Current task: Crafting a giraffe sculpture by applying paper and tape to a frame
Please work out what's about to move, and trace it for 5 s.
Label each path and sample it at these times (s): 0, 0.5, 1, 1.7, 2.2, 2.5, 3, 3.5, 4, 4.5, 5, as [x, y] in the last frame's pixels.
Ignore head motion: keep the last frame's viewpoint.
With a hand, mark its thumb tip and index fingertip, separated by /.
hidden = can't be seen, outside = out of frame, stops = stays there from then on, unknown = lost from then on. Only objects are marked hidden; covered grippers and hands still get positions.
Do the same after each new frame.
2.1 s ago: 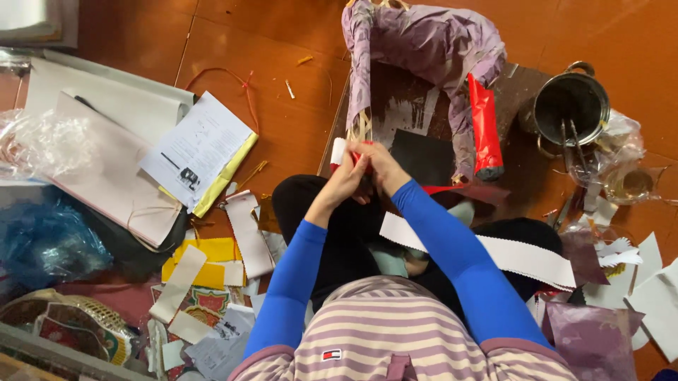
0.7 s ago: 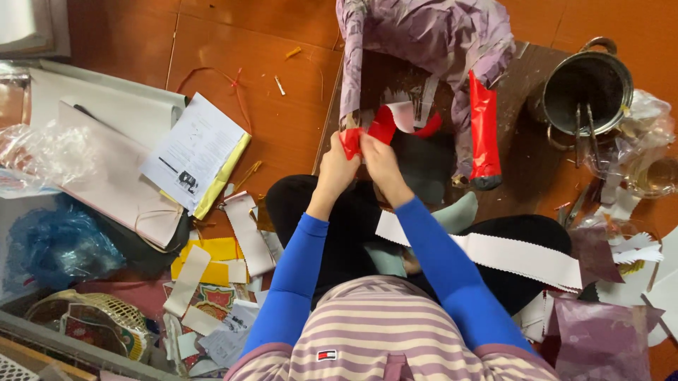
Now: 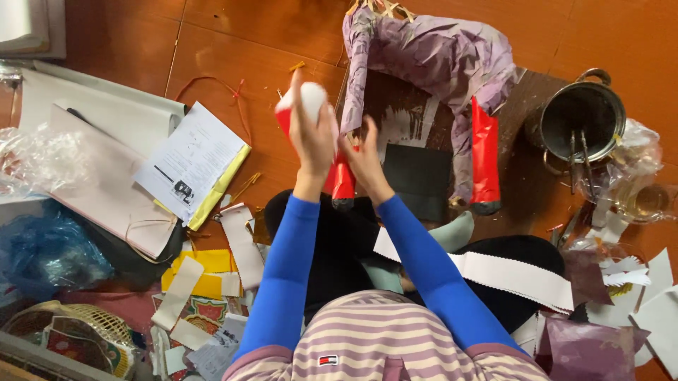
red paper strip with white back: [300, 106] [376, 137] [351, 150] [376, 65] [380, 120] [350, 134] [354, 124] [374, 104] [356, 129] [351, 148] [343, 162]
thin glue brush: [573, 161] [573, 161] [573, 161] [573, 161] [573, 161] [573, 161] [573, 161] [573, 161] [573, 161] [573, 161] [590, 149]
left hand: [327, 103]/[298, 79] [361, 143]/[334, 120] [369, 159]/[344, 128] [390, 104]/[387, 54] [370, 135]/[347, 113] [390, 163]/[353, 109] [362, 75]/[350, 37] [372, 111]/[354, 99] [375, 117]/[341, 81] [357, 92]/[347, 59] [361, 87]/[360, 65]
right hand: [343, 140]/[354, 122] [364, 142]/[367, 157] [339, 128]/[343, 124] [352, 125]/[374, 115] [376, 123]/[369, 134] [346, 106]/[345, 113] [346, 118]/[370, 93] [376, 110]/[375, 122] [347, 91]/[348, 91] [467, 119]/[469, 113] [564, 181]/[573, 167]

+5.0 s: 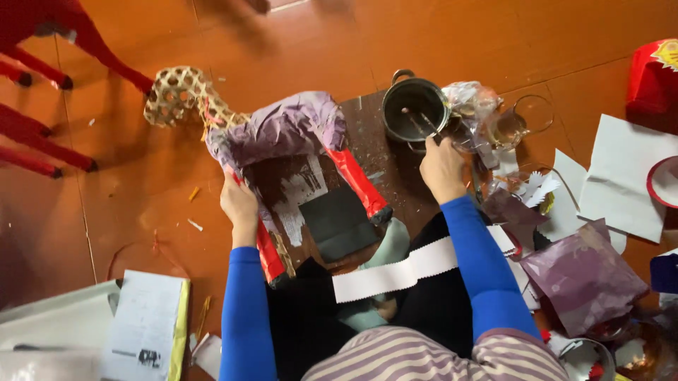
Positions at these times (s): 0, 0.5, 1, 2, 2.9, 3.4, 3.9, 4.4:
paper-covered giraffe sculpture: [281, 127] [281, 127] [283, 135] [280, 139] [283, 133] [285, 130] [279, 122] [151, 118]
red paper strip with white back: [265, 246] [274, 240] [266, 230] [262, 235] [266, 225] [274, 239] [254, 204] [273, 176]
thin glue brush: [421, 127] [395, 147] [247, 193] hidden [406, 135] stops
left hand: [241, 182]/[229, 169] [231, 176]/[226, 167] [213, 188]/[217, 175] [192, 200]/[219, 176] [208, 187]/[238, 170] [255, 173]/[253, 167] [268, 235]/[271, 229] [191, 286]/[213, 240]
right hand: [427, 156]/[427, 143] [400, 164]/[390, 167] [286, 205]/[267, 194] [290, 183]/[273, 174] [243, 182]/[255, 182] [252, 180]/[251, 188] [249, 229]/[253, 211] [312, 212]/[298, 201]

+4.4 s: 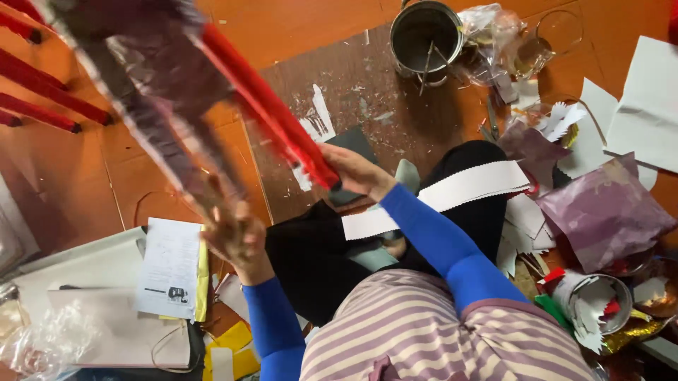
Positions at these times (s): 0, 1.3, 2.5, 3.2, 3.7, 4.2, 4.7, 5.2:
paper-covered giraffe sculpture: [148, 58] [194, 132] [192, 123] [191, 118] [194, 125] [194, 125] [194, 125] [191, 132]
red paper strip with white back: [281, 122] hidden [289, 156] stops
black paper sheet: [350, 148] [354, 170] [374, 159] [374, 159] [374, 159] [374, 159] [371, 159] [351, 189]
left hand: [203, 231]/[222, 187] [295, 187]/[303, 178] [306, 182]/[303, 177] [297, 175]/[294, 169] [374, 275]/[375, 271] [381, 270]/[374, 259] [385, 273]/[379, 264] [294, 192]/[300, 184]
right hand: [323, 159]/[308, 149] [376, 174]/[379, 160] [310, 186]/[314, 187] [305, 184]/[316, 196] [343, 206]/[337, 211] [354, 196]/[348, 196] [393, 155]/[404, 131] [372, 176]/[364, 157]

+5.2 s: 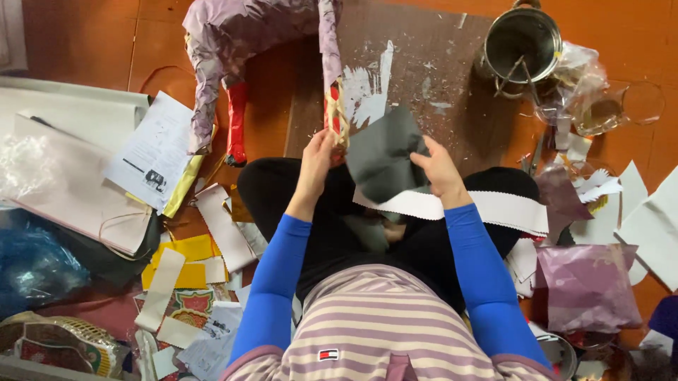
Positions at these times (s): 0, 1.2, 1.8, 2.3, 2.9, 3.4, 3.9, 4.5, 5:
paper-covered giraffe sculpture: [260, 19] [251, 29] [250, 39] [250, 39] [250, 39] [251, 28] [252, 14] [260, 29] [259, 39]
black paper sheet: [386, 156] [323, 140] [351, 170] [345, 180] [286, 114] stops
small black paper piece: hidden hidden hidden [370, 169] [354, 144] [317, 119] [330, 128] [343, 142] [349, 144]
left hand: [329, 133]/[335, 129] [314, 143]/[322, 153] [341, 166]/[340, 160] [328, 175]/[327, 155] [293, 138]/[298, 145] [295, 144]/[337, 133] [341, 131]/[328, 131] [349, 119]/[324, 105] [357, 128]/[327, 108]
right hand: [407, 155]/[407, 134] [345, 154]/[344, 148] [348, 179]/[366, 174] [382, 150]/[390, 166] [355, 165]/[365, 162] [340, 154]/[343, 149] [340, 112]/[347, 115] [334, 117]/[340, 117] [356, 188]/[353, 178]

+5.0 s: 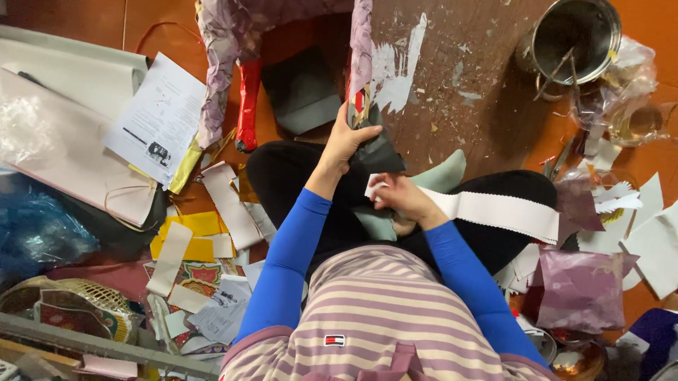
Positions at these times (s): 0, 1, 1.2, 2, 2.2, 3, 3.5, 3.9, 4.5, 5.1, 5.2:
paper-covered giraffe sculpture: [281, 13] [275, 20] [244, 38] outside outside outside outside outside outside outside outside
red paper strip with white back: [468, 206] [468, 206] [468, 206] [476, 196] [513, 83] [578, 131] [461, 146] [437, 141] [439, 139] [444, 138] [445, 138]
small black paper piece: [376, 148] [359, 143] [357, 144] [359, 144] [362, 143] [370, 141] [365, 151] [361, 161] [361, 161] [366, 159] [367, 159]
left hand: [384, 127]/[351, 95] [375, 114]/[360, 99] [377, 113]/[366, 108] [375, 118]/[366, 116] [379, 117]/[371, 117] [381, 111]/[375, 114] [335, 102]/[343, 98] [353, 130]/[354, 134] [345, 126]/[351, 137] [376, 129]/[362, 116] [387, 136]/[365, 116]
right hand: [375, 187]/[373, 174] [372, 123]/[369, 110] [382, 138]/[380, 109] [424, 153]/[423, 158] [514, 60]/[517, 65] [518, 57]/[512, 49] [371, 142]/[361, 121] [383, 160]/[377, 145] [388, 136]/[392, 134] [383, 133]/[384, 144] [385, 135]/[385, 148]

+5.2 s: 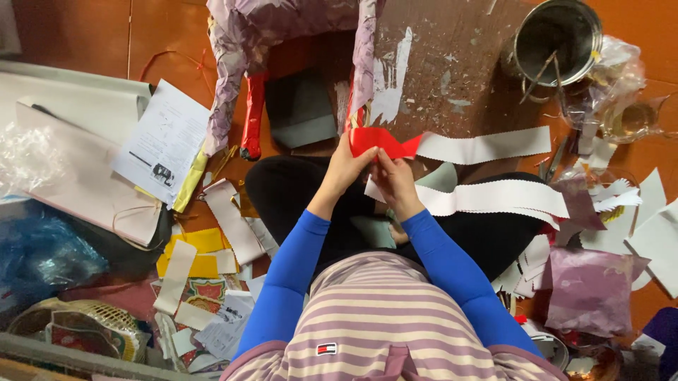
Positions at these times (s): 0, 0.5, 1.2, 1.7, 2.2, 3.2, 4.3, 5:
paper-covered giraffe sculpture: [291, 17] [295, 13] [291, 14] [288, 6] [296, 6] [297, 6] [303, 9] [298, 11]
red paper strip with white back: [434, 146] [435, 133] [333, 23] [399, 132] [420, 124] [364, 58] [410, 108] [331, 113]
small black paper piece: [361, 170] [366, 169] hidden hidden hidden hidden [362, 179] [373, 177]
left hand: [380, 147]/[357, 128] [369, 134]/[357, 124] [390, 80]/[403, 54] [385, 130]/[359, 114] [376, 135]/[356, 122] [410, 97]/[407, 59] [388, 135]/[361, 107] [372, 108]/[334, 65]
right hand: [378, 146]/[379, 158] [353, 119]/[358, 118] [349, 148]/[369, 121] [377, 123]/[380, 139] [379, 133]/[376, 126] [366, 126]/[375, 115] [358, 104]/[363, 117] [361, 85]/[364, 98]

